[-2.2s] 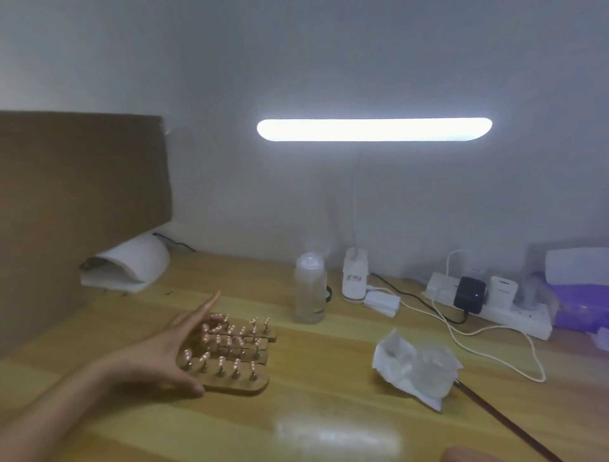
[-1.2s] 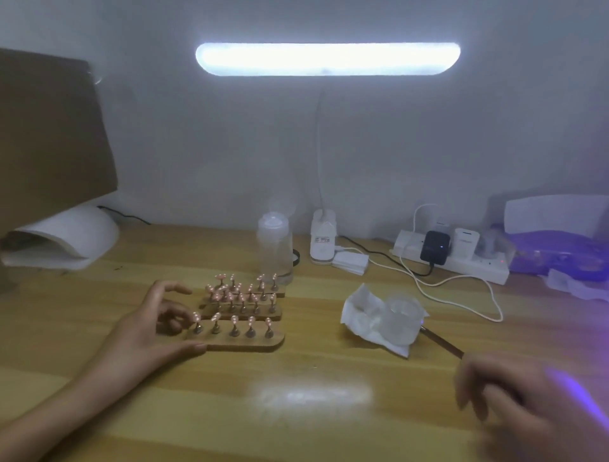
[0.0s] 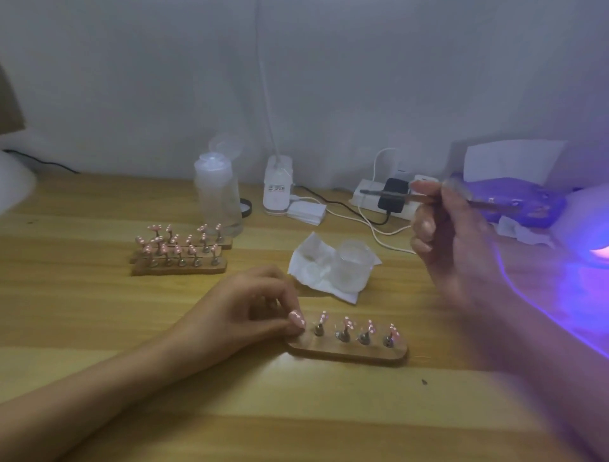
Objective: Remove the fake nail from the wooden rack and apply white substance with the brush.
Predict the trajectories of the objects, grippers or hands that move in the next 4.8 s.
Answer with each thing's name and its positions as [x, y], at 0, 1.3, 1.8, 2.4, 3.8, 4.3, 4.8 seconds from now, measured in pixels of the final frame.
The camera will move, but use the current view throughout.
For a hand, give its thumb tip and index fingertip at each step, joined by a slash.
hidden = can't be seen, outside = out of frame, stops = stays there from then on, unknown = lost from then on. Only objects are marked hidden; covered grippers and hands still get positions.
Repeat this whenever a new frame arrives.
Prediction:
thin brown nail brush: [433, 200] [408, 219] [396, 232] [384, 218] [396, 233] [382, 224] [387, 220]
pink fake nail on metal stand: [296, 320] [320, 253] [334, 274] [319, 247] [312, 234] [317, 236] [322, 245]
small translucent jar: [352, 266] [352, 266] [352, 266] [341, 255] [337, 267] stops
left hand: [304, 329]/[299, 327] [320, 260]/[318, 257] [335, 279]/[333, 273] [322, 255]/[322, 251] [311, 238]/[309, 239] [314, 242]/[312, 242] [321, 251]/[315, 251]
right hand: [440, 183]/[411, 192] [398, 209]/[406, 218] [383, 219]/[377, 240] [378, 198]/[369, 222] [403, 217]/[399, 230] [365, 216]/[374, 230] [381, 205]/[385, 221]

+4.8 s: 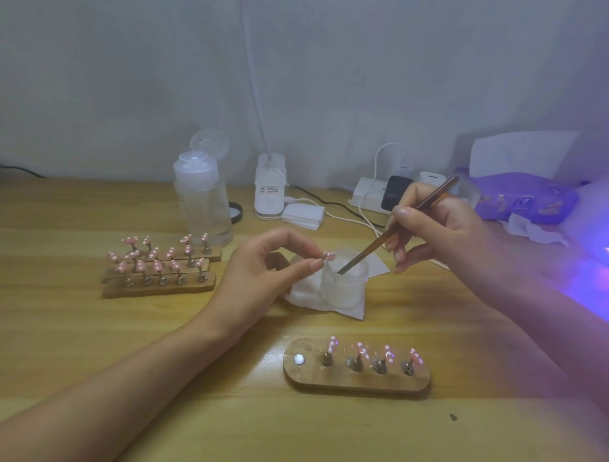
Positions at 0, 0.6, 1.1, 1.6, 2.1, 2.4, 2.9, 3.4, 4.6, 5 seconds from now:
thin brown nail brush: [399, 225] [409, 239] [401, 240] [397, 240] [397, 240] [398, 239] [400, 238] [408, 241] [412, 241] [406, 239]
left hand: [325, 263]/[318, 264] [322, 266]/[317, 265] [321, 265]/[315, 267] [319, 263]/[313, 267] [319, 265]/[311, 269] [319, 266]/[311, 273] [321, 268]/[313, 276] [322, 267]/[315, 274] [322, 263]/[318, 266] [322, 263]/[316, 267]
right hand: [392, 208]/[396, 226] [418, 225]/[420, 233] [416, 220]/[419, 237] [406, 218]/[416, 239] [409, 218]/[419, 237] [406, 217]/[421, 237] [413, 216]/[426, 236] [416, 219]/[429, 237] [424, 221]/[433, 241] [423, 217]/[424, 240]

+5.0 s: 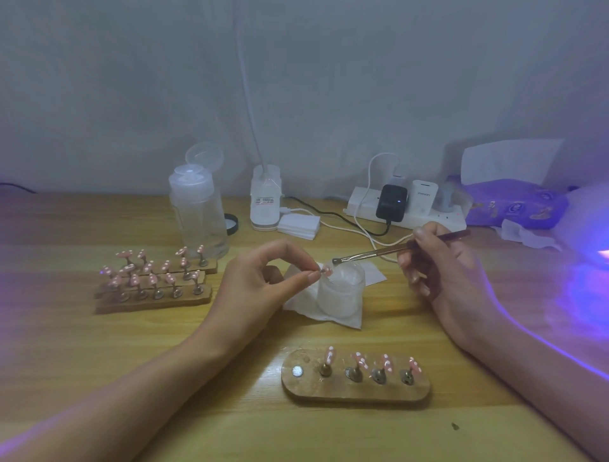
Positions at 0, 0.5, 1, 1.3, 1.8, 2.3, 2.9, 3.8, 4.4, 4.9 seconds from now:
right hand: [417, 225]/[419, 248] [412, 227]/[417, 247] [410, 231]/[415, 249] [412, 230]/[419, 248] [404, 229]/[414, 247] [406, 230]/[415, 248] [406, 231]/[417, 249] [414, 227]/[424, 248] stops

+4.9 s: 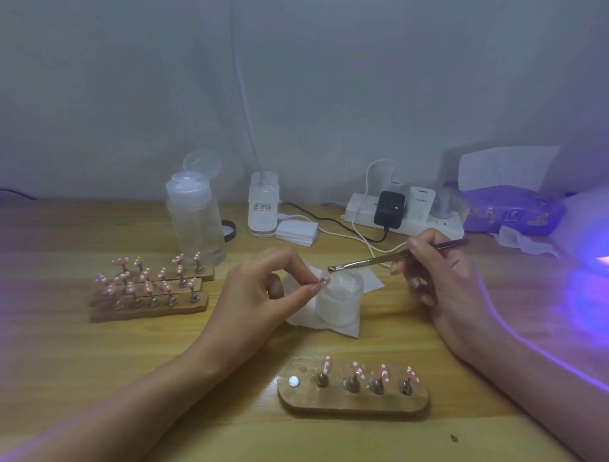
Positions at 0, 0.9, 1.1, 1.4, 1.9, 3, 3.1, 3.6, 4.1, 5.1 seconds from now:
thin brown nail brush: [398, 255] [397, 255] [400, 257] [400, 259] [399, 260] [454, 229] [451, 215] [396, 254] [396, 259] [396, 259]
right hand: [409, 234]/[416, 254] [410, 235]/[417, 254] [407, 235]/[421, 254] [411, 238]/[422, 255] [403, 241]/[412, 258] [456, 220]/[456, 222] [453, 204]/[456, 211] [412, 232]/[420, 255] [408, 235]/[419, 255] [406, 238]/[420, 258]

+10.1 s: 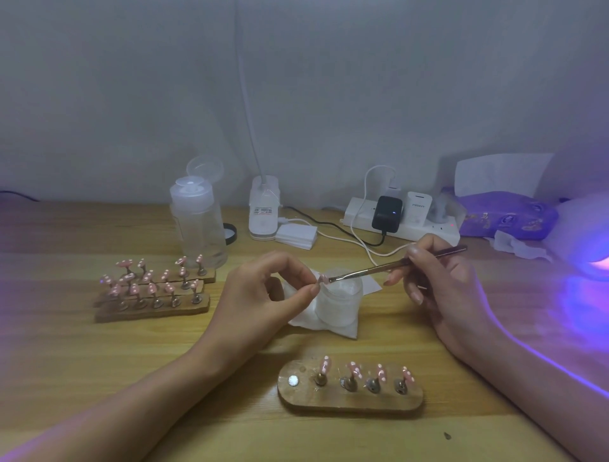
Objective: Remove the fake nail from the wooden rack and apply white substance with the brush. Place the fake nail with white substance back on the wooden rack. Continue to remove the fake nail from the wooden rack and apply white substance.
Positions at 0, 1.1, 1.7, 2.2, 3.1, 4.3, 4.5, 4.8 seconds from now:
thin brown nail brush: [397, 264] [398, 262] [400, 257] [401, 257] [405, 254] [396, 241] [410, 243] [405, 260]
pink fake nail on metal stand: [323, 280] [293, 207] [299, 376] [282, 375] stops
pink fake nail on metal stand: [323, 371] [323, 371] [323, 371] [323, 371] [315, 379] [305, 253] [307, 255] [309, 261]
left hand: [317, 290]/[314, 290] [297, 221]/[295, 216] [304, 388]/[303, 378] [309, 408]/[308, 363] [324, 384]/[317, 382] [309, 264]/[308, 264] [310, 268]/[312, 263] [308, 272]/[308, 271]
right hand: [407, 240]/[418, 261] [413, 243]/[416, 262] [412, 239]/[418, 256] [413, 238]/[420, 255] [421, 234]/[425, 251] [393, 220]/[398, 239] [417, 218]/[419, 238] [417, 235]/[418, 256]

